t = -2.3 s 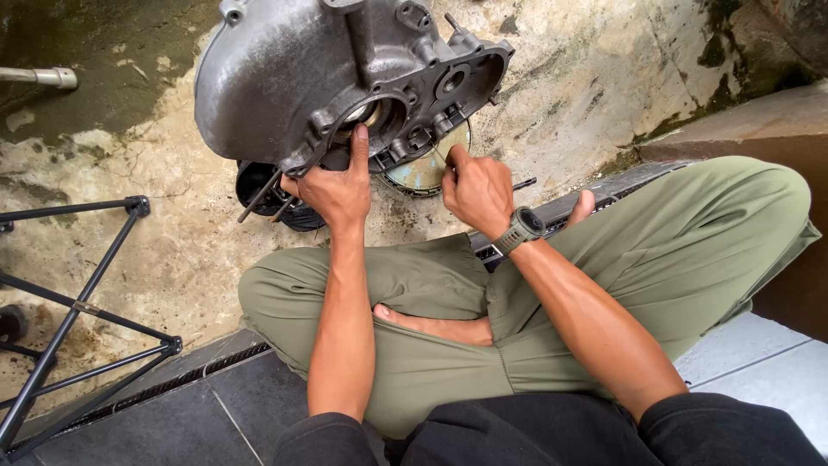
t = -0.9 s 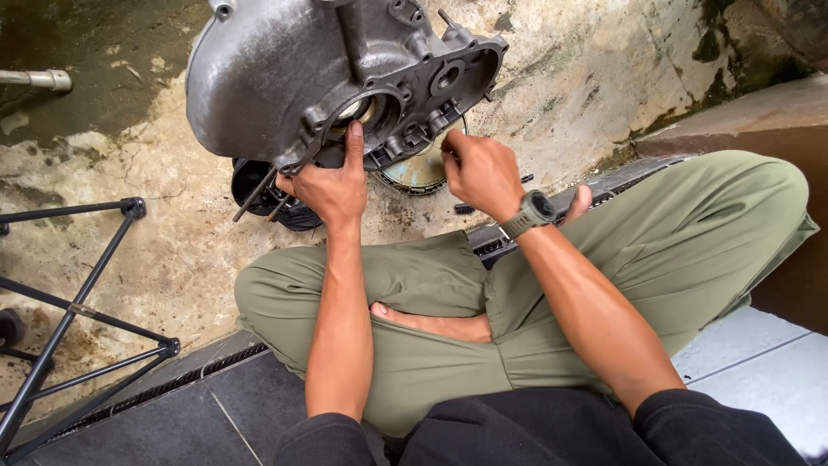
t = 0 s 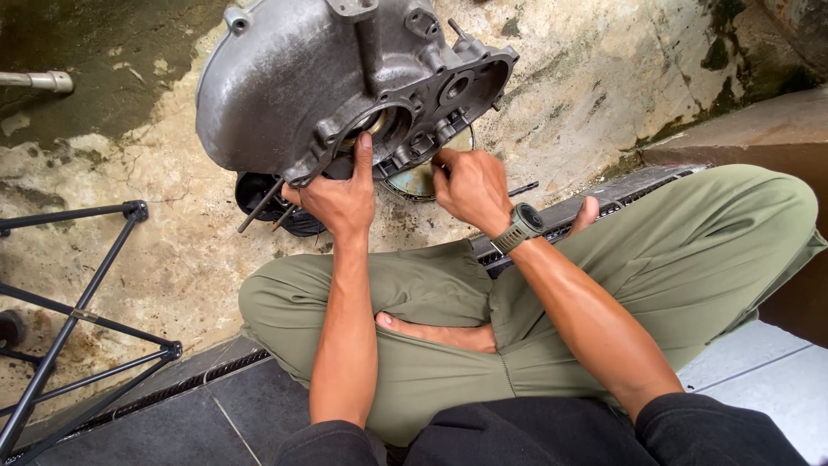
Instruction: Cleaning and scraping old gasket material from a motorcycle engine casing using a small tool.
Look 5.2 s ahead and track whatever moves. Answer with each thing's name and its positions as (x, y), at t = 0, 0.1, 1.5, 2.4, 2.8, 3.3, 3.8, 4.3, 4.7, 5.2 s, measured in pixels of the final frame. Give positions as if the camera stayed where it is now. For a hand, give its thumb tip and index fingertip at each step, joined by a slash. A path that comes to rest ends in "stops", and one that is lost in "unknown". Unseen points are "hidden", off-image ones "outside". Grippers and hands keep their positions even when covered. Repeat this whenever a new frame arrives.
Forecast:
thin metal scraping tool: (427, 160) (436, 153) (434, 148) stops
right hand: (437, 171)/(439, 172) (442, 165)/(445, 167) (442, 166)/(443, 169) (448, 165)/(447, 161) (451, 168)/(450, 158) (446, 169)/(442, 157) (447, 171)/(443, 159) (446, 174)/(443, 165) (444, 174)/(439, 165) (447, 166)/(439, 157)

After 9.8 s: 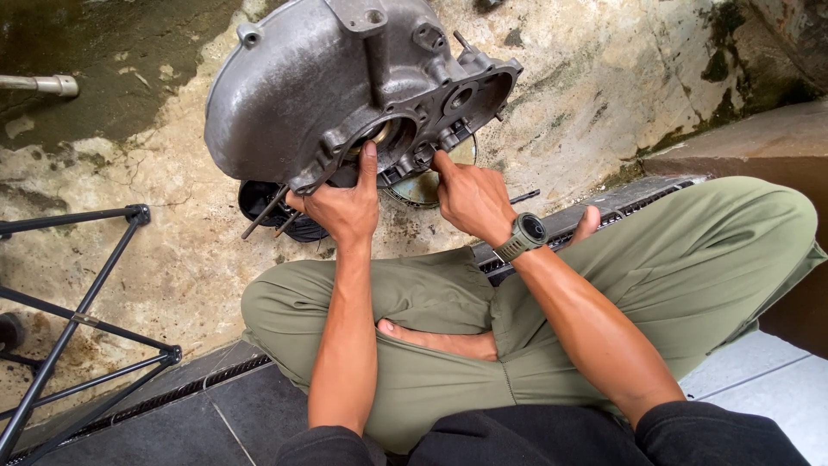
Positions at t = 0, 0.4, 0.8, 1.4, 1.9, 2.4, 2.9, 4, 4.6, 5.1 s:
thin metal scraping tool: (431, 162) (434, 162) (435, 161) (437, 163) (431, 163) (430, 171) (429, 170) (434, 167) (446, 155) (464, 128)
right hand: (445, 184)/(440, 175) (450, 186)/(442, 175) (449, 184)/(446, 173) (441, 182)/(442, 170) (432, 182)/(436, 173) (435, 187)/(437, 179) (439, 190)/(442, 184) (446, 183)/(446, 177) (456, 173)/(457, 164) (459, 170)/(460, 160)

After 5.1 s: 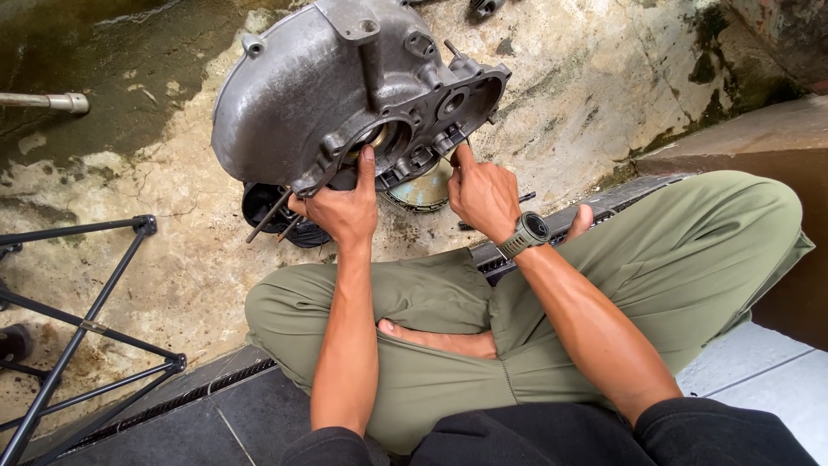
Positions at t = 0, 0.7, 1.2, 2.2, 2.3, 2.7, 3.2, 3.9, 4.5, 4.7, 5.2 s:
grey metal engine casing: (357, 100) (357, 98) (356, 94) (356, 93) (357, 92) (357, 92) (355, 92) (354, 94) (350, 93) (347, 92) (372, 106)
thin metal scraping tool: (461, 136) (462, 135) (481, 158) (482, 160) (481, 159) (495, 160) (498, 164) (492, 163) (491, 185) hidden hidden
small black brush: (521, 199) (521, 199) (521, 199) (521, 199) (521, 199) (521, 199) (521, 199) (521, 199) (521, 199) (521, 199) (493, 209)
left hand: (372, 152)/(323, 148) (371, 150)/(322, 145) (368, 148)/(322, 145) (367, 145)/(325, 145) (367, 144)/(327, 145) (368, 146)/(329, 147) (366, 145)/(327, 146) (368, 144)/(328, 146) (362, 147)/(322, 146) (357, 148)/(316, 144) (352, 144)/(330, 161)
right hand: (457, 176)/(458, 167) (461, 173)/(460, 164) (497, 164)/(494, 162) (503, 165)/(497, 164) (502, 165)/(496, 164) (513, 164)/(504, 165) (516, 166)/(508, 166) (514, 168)/(505, 169) (512, 187)/(504, 187) (497, 201)/(498, 201) (486, 200)/(486, 200)

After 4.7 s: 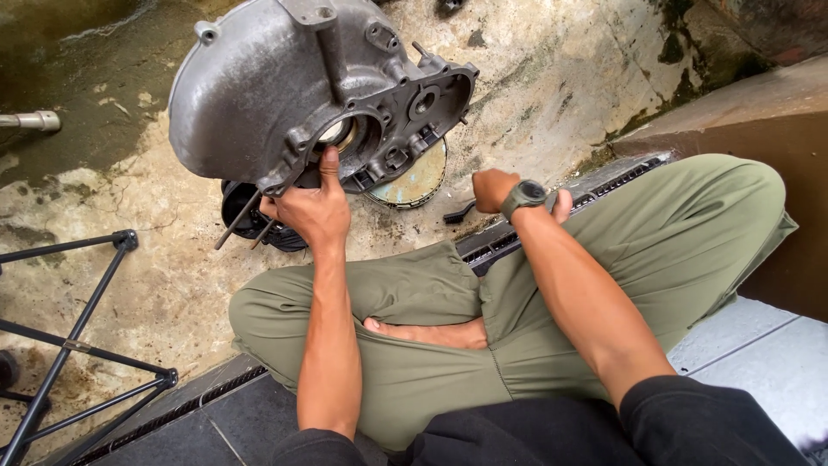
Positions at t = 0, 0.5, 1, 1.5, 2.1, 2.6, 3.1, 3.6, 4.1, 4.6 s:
grey metal engine casing: (321, 97) (348, 110) (362, 119) (373, 122) (378, 125) (400, 117) (401, 120) (406, 122) stops
small black brush: (471, 206) (466, 201) (461, 240) (546, 362) (496, 152) (526, 102) (523, 138) (486, 155) (421, 174) (381, 175)
left hand: (335, 152)/(294, 152) (331, 149)/(311, 168) (334, 148)/(316, 171) (346, 142)/(326, 166) (354, 149)/(334, 180) (359, 145)/(344, 172) (363, 147)/(347, 172) (368, 147)/(343, 178) (384, 163)/(377, 150) (396, 162)/(389, 153)
right hand: (483, 197)/(484, 198) (473, 197)/(473, 198) (467, 204)/(474, 210) (513, 208)/(512, 201) (466, 146)/(472, 131) (505, 114)/(517, 99) (495, 123)/(505, 114) (477, 132)/(485, 117) (430, 159)/(440, 143) (434, 163)/(422, 146)

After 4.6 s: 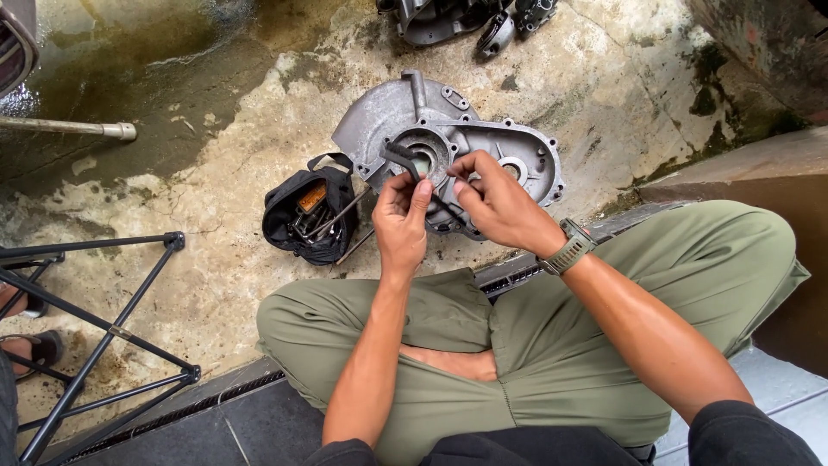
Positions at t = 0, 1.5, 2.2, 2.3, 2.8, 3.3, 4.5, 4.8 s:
thin metal scraping tool: (437, 179) (433, 185) (431, 144) (446, 138) (480, 130) (477, 128) (458, 157) (417, 167)
small black brush: (417, 171) (446, 155) (477, 128) (486, 132) (532, 103) (520, 117) (550, 84) (562, 120)
left hand: (428, 186)/(424, 178) (428, 184)/(427, 180) (430, 162)/(430, 157) (443, 148)/(445, 146) (475, 136)/(479, 136) (469, 141)/(477, 140) (454, 160)/(461, 156) (416, 171)/(422, 168)
right hand: (463, 188)/(454, 173) (458, 201)/(430, 186) (497, 147)/(492, 134) (510, 144)/(503, 138) (552, 108)/(551, 109) (537, 122)/(534, 120) (569, 91)/(567, 96) (572, 138)/(573, 136)

